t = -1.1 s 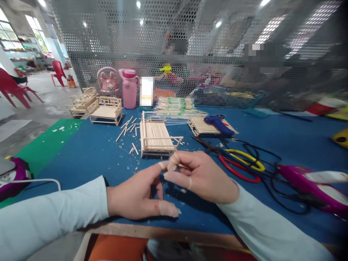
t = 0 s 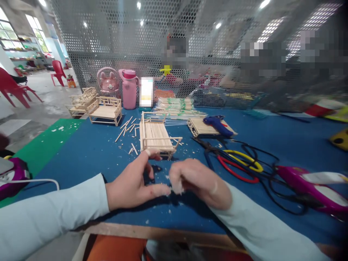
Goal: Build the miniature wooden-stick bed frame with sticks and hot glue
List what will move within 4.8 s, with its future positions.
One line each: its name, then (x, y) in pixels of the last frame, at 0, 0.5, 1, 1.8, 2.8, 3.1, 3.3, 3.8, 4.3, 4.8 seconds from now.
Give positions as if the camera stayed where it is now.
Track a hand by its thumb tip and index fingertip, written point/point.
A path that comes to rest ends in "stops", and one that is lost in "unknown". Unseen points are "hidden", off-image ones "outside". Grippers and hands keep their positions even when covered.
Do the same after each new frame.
short wooden stick: hidden (195, 145) hidden hidden (146, 155) (145, 154) (145, 154) (145, 149) (145, 149) (147, 152)
left hand: (191, 189)/(185, 162) (196, 217)/(181, 211) (157, 122)/(152, 135) (176, 146)/(176, 145) (174, 146)/(177, 144) (173, 146)/(176, 144) (173, 146)/(176, 146) (172, 149)/(175, 145) (172, 151)/(174, 144) (180, 160)/(182, 170)
right hand: (200, 167)/(201, 189) (215, 146)/(212, 142) (176, 151)/(174, 153) (173, 153)/(170, 151) (172, 158)/(165, 153) (170, 161)/(165, 153) (169, 161)/(163, 153) (168, 163)/(163, 158) (169, 162)/(165, 159) (179, 177)/(174, 183)

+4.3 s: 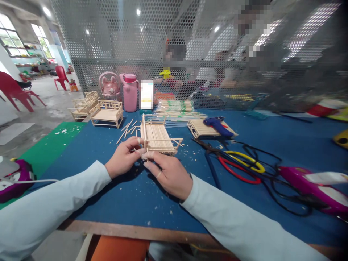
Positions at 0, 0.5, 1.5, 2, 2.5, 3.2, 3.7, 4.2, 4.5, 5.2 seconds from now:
short wooden stick: (146, 151) (148, 154) (154, 162) (167, 184) (160, 166) (162, 173) (163, 176) (163, 176) (163, 175) (161, 169)
dark blue-handled cutting pliers: (210, 151) (210, 151) (205, 154) (201, 157) (194, 177) (183, 185) (183, 186) (180, 188) (180, 186) (187, 169)
scissors with red and yellow handles: (220, 152) (220, 152) (220, 152) (220, 152) (220, 152) (220, 152) (220, 152) (220, 152) (220, 152) (212, 152)
left hand: (173, 153)/(174, 145) (181, 161)/(183, 171) (184, 161)/(185, 173) (197, 185)/(188, 203) (195, 169)/(195, 172) (193, 175)/(184, 194) (192, 180)/(188, 194) (191, 181)/(190, 194) (192, 179)/(191, 193) (190, 172)/(188, 186)
right hand: (170, 163)/(166, 160) (179, 178)/(175, 184) unknown

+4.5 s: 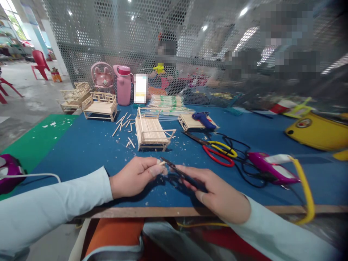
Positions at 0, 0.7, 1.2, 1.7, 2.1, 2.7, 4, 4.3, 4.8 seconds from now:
short wooden stick: (162, 164) (159, 159) (161, 162) (161, 161) (162, 160) (162, 158) (167, 168) (167, 167) (167, 165)
dark blue-handled cutting pliers: (178, 172) (185, 157) stops
scissors with red and yellow handles: (204, 144) (203, 143) (209, 141) (199, 152) (205, 165) (182, 173) (181, 172) (184, 172) (187, 169)
left hand: (188, 166)/(187, 178) (186, 160)/(184, 173) (188, 162)/(185, 173) (204, 166)/(203, 181) (202, 169)/(201, 185) (192, 157)/(194, 170) (195, 168)/(192, 184) (197, 169)/(192, 186) (196, 166)/(197, 181)
right hand: (219, 194)/(195, 180) (237, 152)/(230, 146) (239, 152)/(232, 147) (234, 176)/(225, 165) (214, 166)/(208, 147) (210, 187)/(203, 180) (210, 192)/(205, 180) (208, 192)/(204, 167) (206, 179)/(218, 181)

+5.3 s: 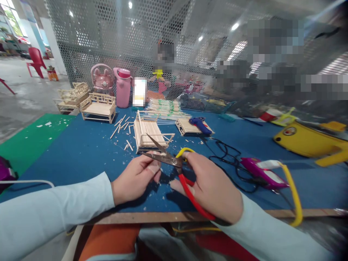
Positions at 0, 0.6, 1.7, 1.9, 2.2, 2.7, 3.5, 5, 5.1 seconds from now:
short wooden stick: hidden hidden (162, 164) (158, 155) (158, 156) (152, 151) (149, 142) (162, 153) (162, 153)
scissors with red and yellow handles: (176, 162) (177, 167) (180, 170) (207, 157) (213, 156) (190, 146) stops
left hand: (186, 160)/(181, 180) (182, 165)/(185, 174) (187, 164)/(184, 179) (187, 157)/(189, 162) (186, 157)/(189, 159) (180, 153)/(179, 162) (168, 144)/(162, 143) (166, 147)/(163, 135) (167, 147)/(164, 134)
right hand: (195, 176)/(201, 164) (194, 185)/(202, 170) (205, 181)/(205, 181) (220, 165)/(225, 168) (226, 160)/(236, 166) (217, 152)/(218, 152) (173, 140)/(172, 142) (189, 154)/(184, 154) (191, 149)/(185, 150)

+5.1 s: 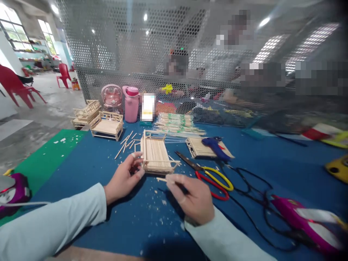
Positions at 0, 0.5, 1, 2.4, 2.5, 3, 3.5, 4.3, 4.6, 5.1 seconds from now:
short wooden stick: (163, 180) (154, 156) (154, 159) (162, 187) (162, 186) (158, 176) (158, 177) (159, 180) (159, 180) (157, 183)
dark blue-handled cutting pliers: (185, 194) (185, 194) (185, 194) (185, 194) (185, 194) (181, 185) (175, 190) (176, 185) (175, 186) (170, 192)
left hand: (169, 170)/(168, 154) (170, 168)/(166, 146) (173, 166)/(169, 148) (185, 195)/(186, 199) (184, 195)/(186, 200) (187, 188)/(183, 187) (189, 188)/(182, 189) (190, 191)/(182, 191) (189, 192)/(182, 191) (190, 193)/(181, 203)
right hand: (193, 179)/(188, 178) (181, 163)/(176, 160) (180, 163)/(177, 161) (219, 221)/(228, 192) (219, 220)/(226, 193) (223, 213)/(211, 195) (222, 221)/(201, 183) (220, 216)/(202, 179) (220, 216)/(199, 179) (214, 218)/(192, 185)

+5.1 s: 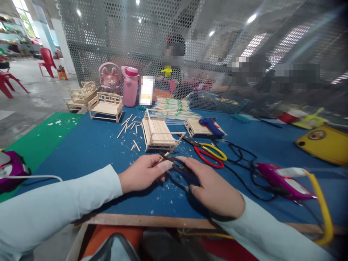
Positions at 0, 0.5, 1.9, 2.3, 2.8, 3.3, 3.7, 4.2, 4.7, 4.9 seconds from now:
short wooden stick: (164, 157) (162, 157) (161, 156) (161, 156) (158, 153) (155, 150) (159, 156) (162, 155) (162, 156) hidden
dark blue-handled cutting pliers: (177, 165) (173, 163) (172, 163) (170, 164) (171, 165) (177, 158) (172, 160) (175, 161) (171, 163) (169, 161)
left hand: (198, 161)/(188, 173) (192, 160)/(178, 173) (193, 160)/(190, 177) (191, 158)/(180, 174) (191, 160)/(183, 175) (183, 155)/(185, 162) (190, 161)/(189, 169) (193, 165)/(188, 172) (193, 159)/(178, 174) (193, 157)/(178, 174)
right hand: (218, 185)/(196, 160) (211, 180)/(197, 158) (211, 180)/(201, 167) (210, 181)/(198, 167) (210, 178)/(202, 165) (221, 180)/(205, 154) (215, 180)/(197, 157) (214, 178)/(195, 158) (208, 179)/(196, 160) (210, 175)/(201, 160)

